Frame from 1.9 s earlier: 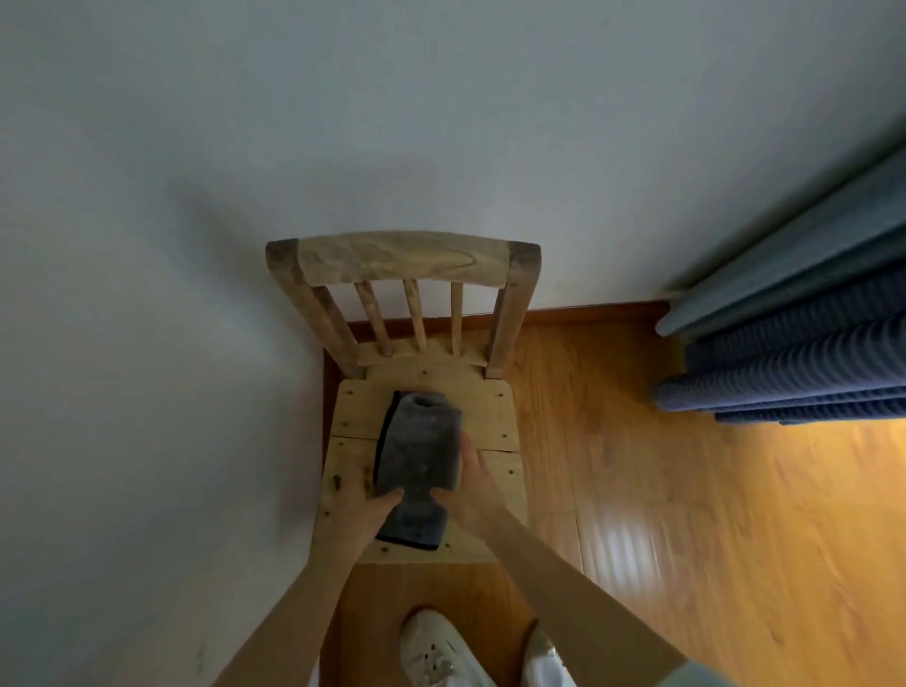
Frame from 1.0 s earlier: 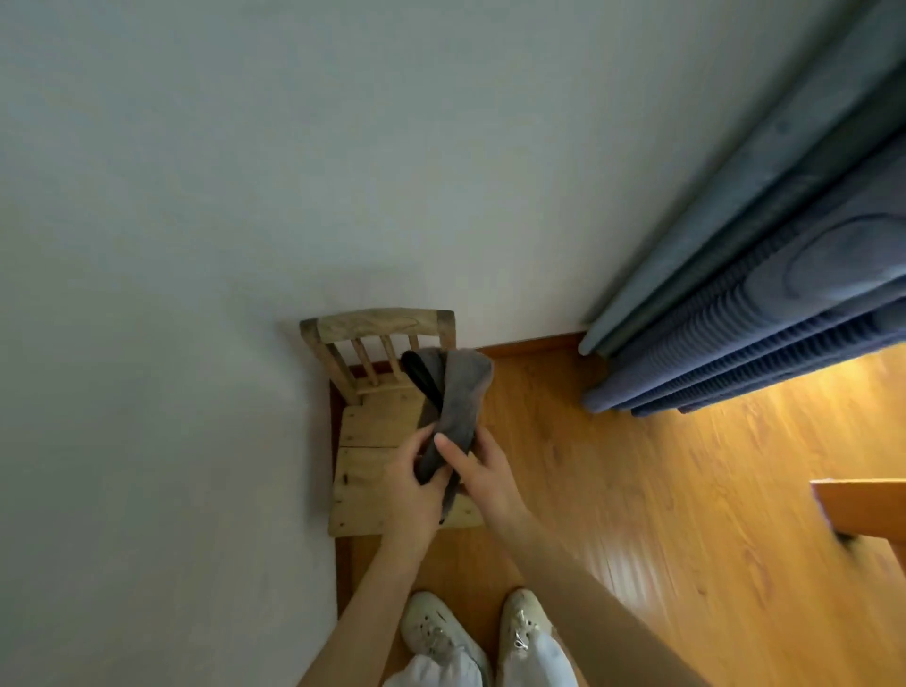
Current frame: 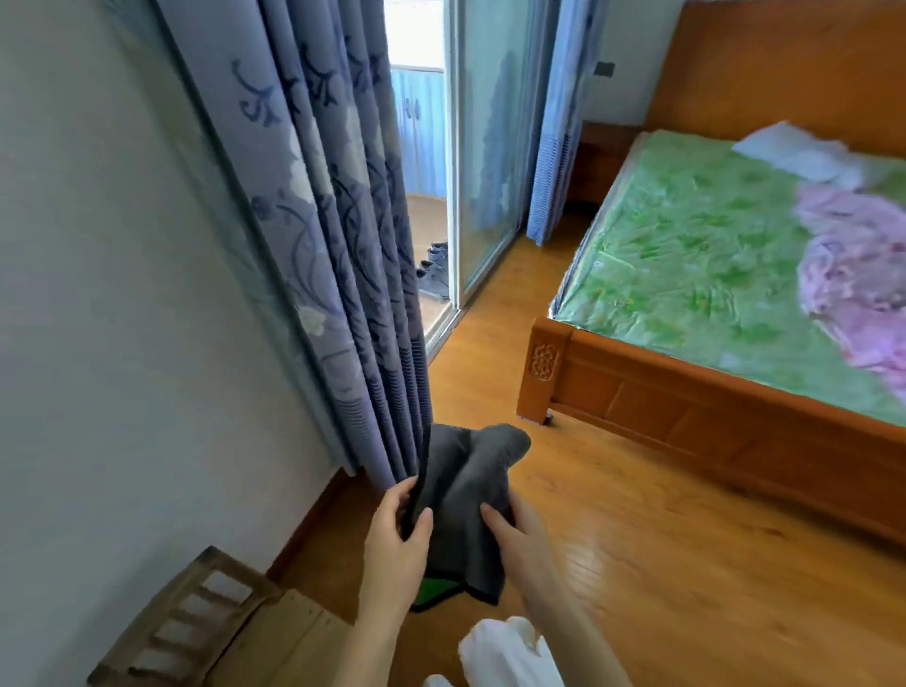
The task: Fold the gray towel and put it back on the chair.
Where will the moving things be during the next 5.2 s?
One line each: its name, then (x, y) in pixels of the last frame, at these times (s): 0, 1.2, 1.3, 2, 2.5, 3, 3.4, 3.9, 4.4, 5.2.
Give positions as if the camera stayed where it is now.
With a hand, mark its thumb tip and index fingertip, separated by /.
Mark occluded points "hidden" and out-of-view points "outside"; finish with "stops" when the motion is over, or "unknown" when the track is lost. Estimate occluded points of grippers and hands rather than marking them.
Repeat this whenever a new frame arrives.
gray towel with green underside: (462, 510) outside outside outside outside outside outside (861, 598) (883, 562) (811, 618)
left hand: (429, 505)/(425, 476) outside outside outside outside outside (890, 586)/(894, 574) (811, 569)/(815, 564) (813, 519)/(819, 512) (743, 648)/(741, 625)
right hand: (478, 501)/(467, 485) outside outside outside outside outside outside outside/(888, 579) outside (865, 654)/(848, 632)

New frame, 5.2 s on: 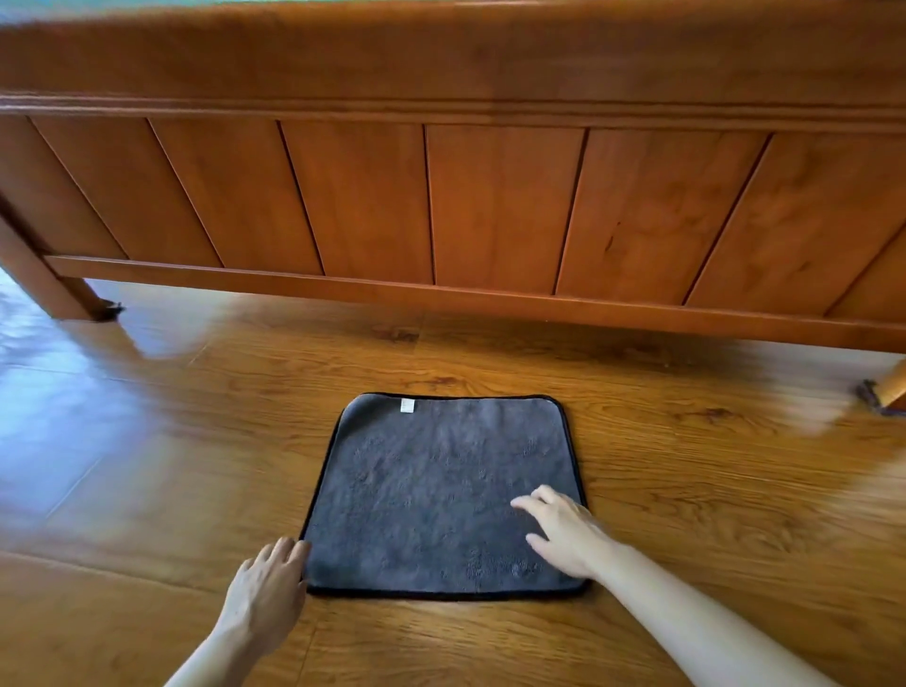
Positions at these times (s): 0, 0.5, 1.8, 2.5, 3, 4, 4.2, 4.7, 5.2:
gray towel with green underside: (442, 494) (448, 493) (444, 464) (465, 529) (468, 541) (460, 481) (460, 464) (460, 434) (465, 458)
left hand: (305, 608)/(309, 559) (406, 527)/(388, 467) (421, 534)/(390, 455) (437, 622)/(406, 522) (439, 644)/(400, 537) (436, 559)/(414, 467) (439, 536)/(418, 450) (448, 488)/(421, 421) (458, 531)/(425, 455)
right hand: (526, 529)/(509, 496) (502, 529)/(501, 471) (473, 512)/(491, 455) (508, 602)/(513, 522) (511, 628)/(517, 538) (492, 541)/(494, 466) (486, 523)/(487, 450) (474, 494)/(481, 430) (488, 523)/(491, 467)

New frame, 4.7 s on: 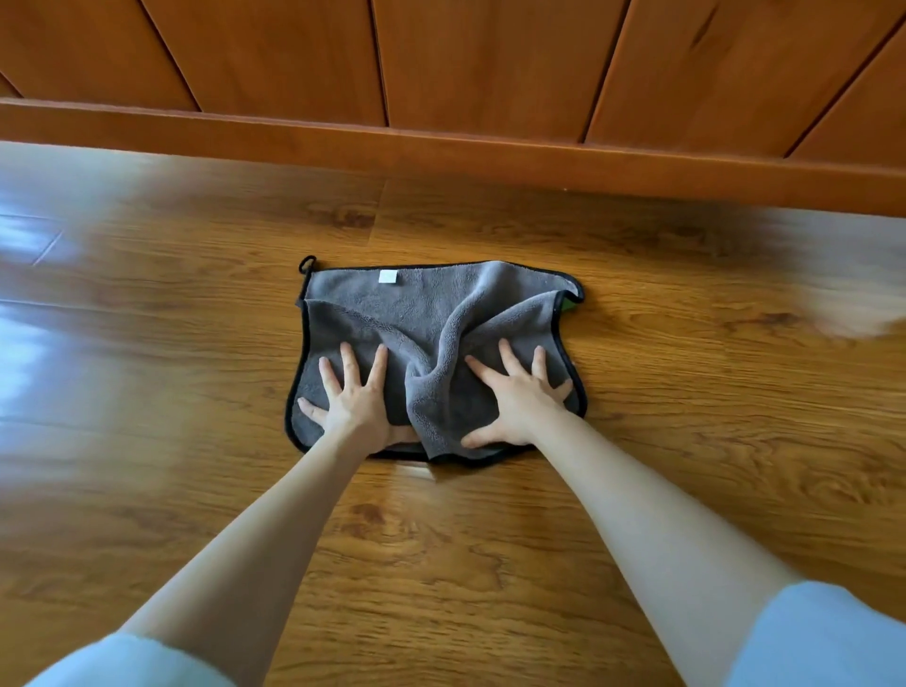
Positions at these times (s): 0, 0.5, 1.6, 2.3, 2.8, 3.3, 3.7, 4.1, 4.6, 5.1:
gray towel with green underside: (437, 361) (445, 397) (642, 525) (810, 611) (647, 522) (493, 481) (474, 483) (482, 483) (521, 430) (652, 382)
left hand: (422, 432)/(382, 344) (438, 494)/(389, 393) (592, 632)/(588, 517) (696, 648)/(728, 585) (530, 577)/(549, 508) (392, 590)/(389, 528) (363, 584)/(343, 538) (359, 603)/(302, 487) (424, 472)/(392, 404) (556, 408)/(533, 337)
right hand: (459, 443)/(466, 353) (478, 483)/(481, 406) (709, 657)/(726, 552) outside/(891, 668) (644, 643)/(638, 547) (517, 602)/(485, 505) (475, 557)/(477, 488) (464, 544)/(489, 458) (503, 484)/(534, 412) (641, 428)/(673, 369)

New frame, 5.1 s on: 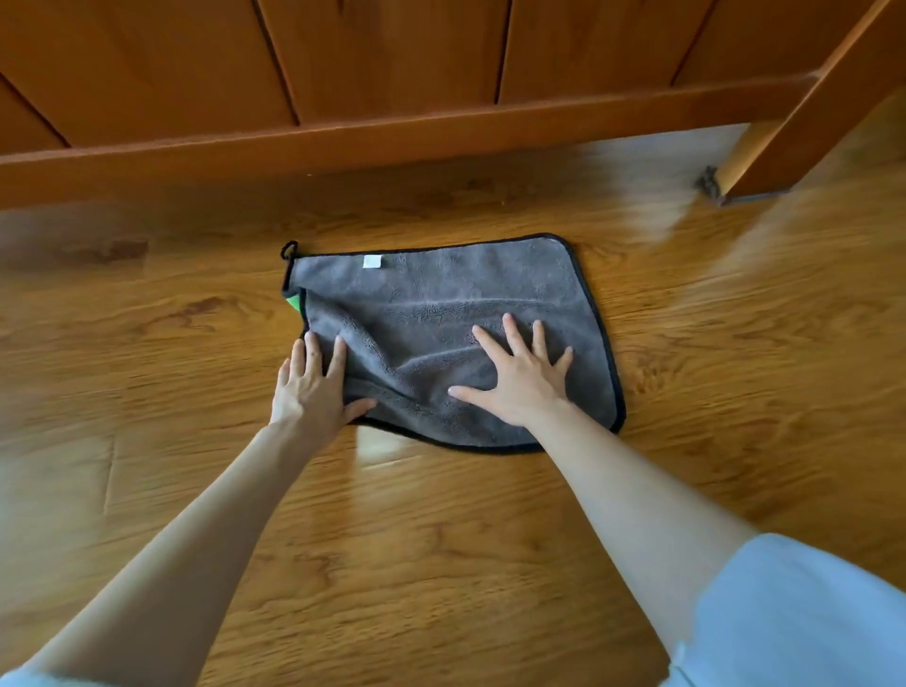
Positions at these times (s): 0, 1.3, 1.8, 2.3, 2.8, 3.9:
gray towel with green underside: (456, 340) (582, 483) (503, 523) (424, 507) (388, 443) (359, 362)
left hand: (374, 391)/(337, 328) (456, 571)/(433, 455) (377, 635)/(348, 505) (314, 654)/(266, 528) (311, 574)/(239, 474) (297, 474)/(252, 391)
right hand: (451, 387)/(475, 322) (564, 554)/(607, 462) (491, 644)/(512, 514) (414, 620)/(431, 487) (380, 536)/(398, 423) (361, 437)/(378, 356)

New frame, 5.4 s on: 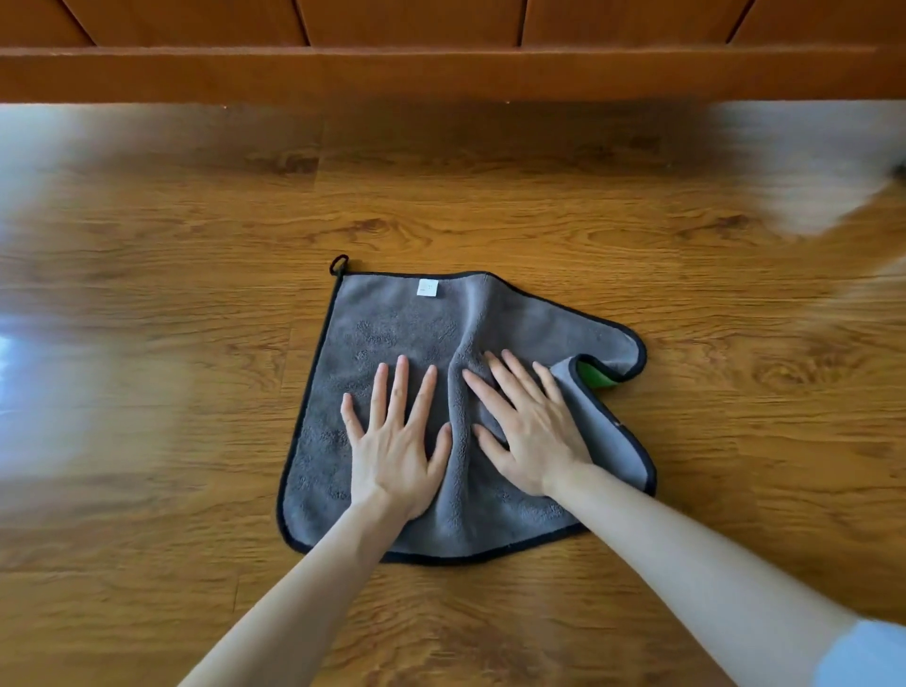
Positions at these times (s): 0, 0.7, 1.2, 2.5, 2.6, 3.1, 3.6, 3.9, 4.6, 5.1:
gray towel with green underside: (456, 414) (438, 313) (430, 271) (387, 607) (369, 634) (262, 570) (201, 418) (171, 349) (141, 299) (165, 401)
left hand: (447, 422)/(429, 365) (433, 320)/(418, 272) (419, 276)/(405, 235) (377, 643)/(369, 564) (357, 682)/(349, 596) (260, 607)/(248, 531) (179, 431)/(165, 378) (137, 361)/(118, 317) (104, 307)/(79, 279) (129, 426)/(104, 385)
right hand: (476, 422)/(470, 368) (452, 322)/(451, 277) (440, 276)/(439, 233) outside/(382, 606) outside/(360, 643) (279, 647)/(250, 561) (213, 457)/(200, 397) (174, 363)/(166, 316) (140, 298)/(134, 255) (162, 425)/(157, 373)

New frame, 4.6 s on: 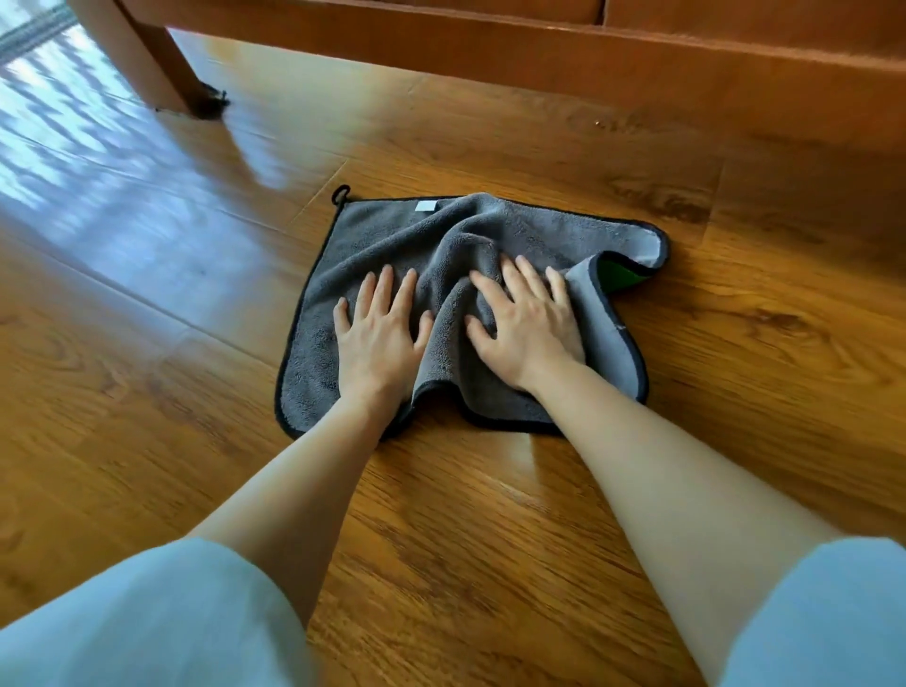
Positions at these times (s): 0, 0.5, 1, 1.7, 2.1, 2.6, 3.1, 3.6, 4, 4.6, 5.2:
gray towel with green underside: (462, 312) (472, 458) outside outside (338, 638) (302, 493) (269, 404) (265, 346) (267, 351) (288, 573) outside
left hand: (430, 310)/(411, 268) (435, 479)/(409, 404) outside/(373, 651) outside/(284, 679) (285, 649)/(269, 559) (207, 480)/(213, 416) (202, 397)/(202, 342) (204, 340)/(206, 292) (211, 344)/(213, 304) (220, 559)/(219, 491) outside/(235, 660)
right hand: (467, 313)/(474, 261) (475, 500)/(470, 415) outside outside outside/(344, 603) (314, 507)/(324, 432) (272, 407)/(282, 342) (273, 348)/(276, 295) (269, 359)/(284, 306) (290, 660)/(314, 562) outside

